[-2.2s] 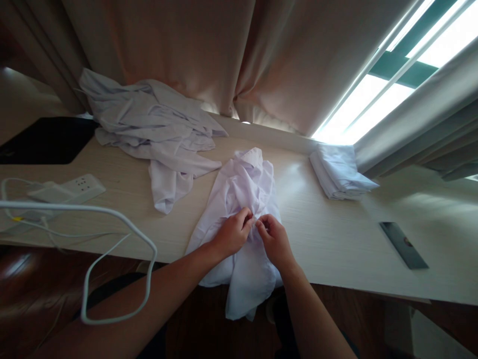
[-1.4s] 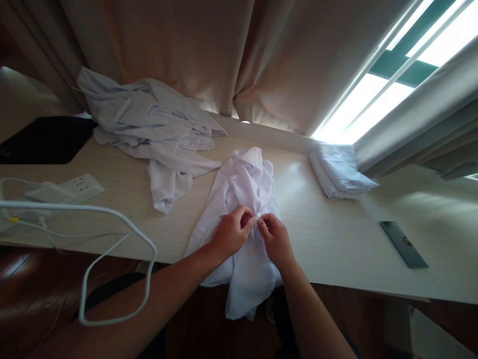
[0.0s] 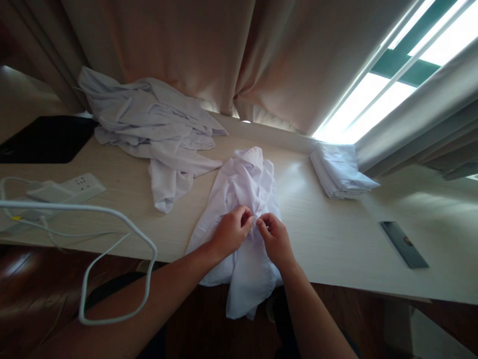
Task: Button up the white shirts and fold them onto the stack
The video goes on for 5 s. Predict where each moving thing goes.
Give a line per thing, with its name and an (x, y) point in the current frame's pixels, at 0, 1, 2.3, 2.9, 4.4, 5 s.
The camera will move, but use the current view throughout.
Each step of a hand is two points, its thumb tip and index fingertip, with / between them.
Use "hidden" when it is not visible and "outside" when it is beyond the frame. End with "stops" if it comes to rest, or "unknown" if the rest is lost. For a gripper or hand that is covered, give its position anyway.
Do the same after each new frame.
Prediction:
right hand: (259, 220)/(259, 226) (258, 219)/(259, 226) (258, 219)/(258, 225) (258, 219)/(258, 225) (257, 220)/(252, 218) (257, 220)/(258, 225)

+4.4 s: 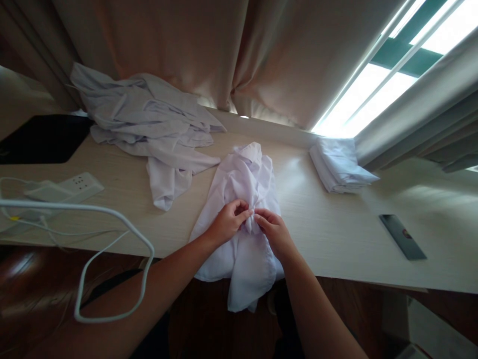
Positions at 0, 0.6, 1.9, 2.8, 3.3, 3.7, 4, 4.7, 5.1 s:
white button-up shirt: (243, 216) (243, 216) (253, 217) (264, 216) (264, 217) (263, 217) (268, 217) stops
left hand: (255, 211)/(249, 213) (254, 211)/(247, 212) (235, 192)/(238, 193) unknown
right hand: (256, 215)/(252, 214) (256, 216)/(258, 221) (274, 223)/(269, 210) (271, 217)/(266, 211) (268, 215)/(267, 215) (265, 212)/(268, 219) (271, 220)/(268, 224) (274, 218)/(269, 217) (267, 216)/(264, 217)

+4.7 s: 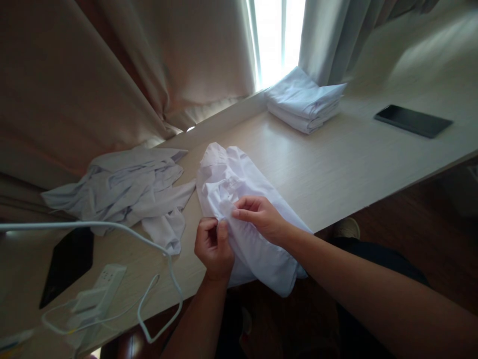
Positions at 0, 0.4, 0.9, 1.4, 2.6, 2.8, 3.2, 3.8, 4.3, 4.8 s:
left hand: (224, 223)/(223, 228) (223, 220)/(225, 223) (226, 218)/(226, 221) (228, 215)/(228, 218) (228, 216)/(229, 222) (227, 215)/(228, 222) (228, 215)/(230, 222) (230, 215)/(231, 221) (232, 216)/(234, 217) (233, 216)/(236, 214)

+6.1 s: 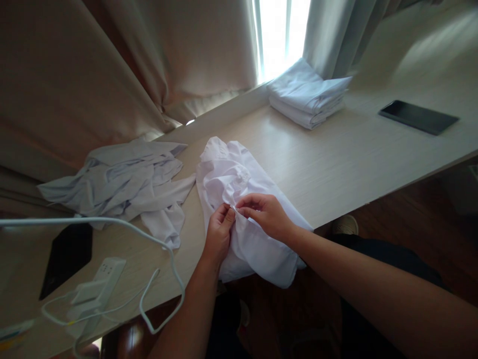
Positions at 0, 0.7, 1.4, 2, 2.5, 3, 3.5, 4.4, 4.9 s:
left hand: (235, 210)/(237, 210) (235, 210)/(237, 209) (235, 209)/(237, 209) (235, 209)/(237, 202) (235, 209)/(238, 202) (234, 209)/(237, 202) (235, 209)/(238, 203) stops

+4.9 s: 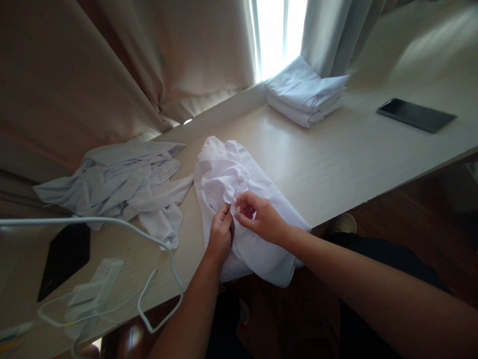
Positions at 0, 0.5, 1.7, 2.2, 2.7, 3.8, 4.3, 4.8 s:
left hand: (236, 210)/(238, 201) (235, 211)/(236, 200) (234, 210)/(238, 202) (235, 210)/(239, 201) (235, 210)/(238, 202) (236, 211)/(239, 205) (237, 212)/(240, 210) (238, 212)/(239, 214)

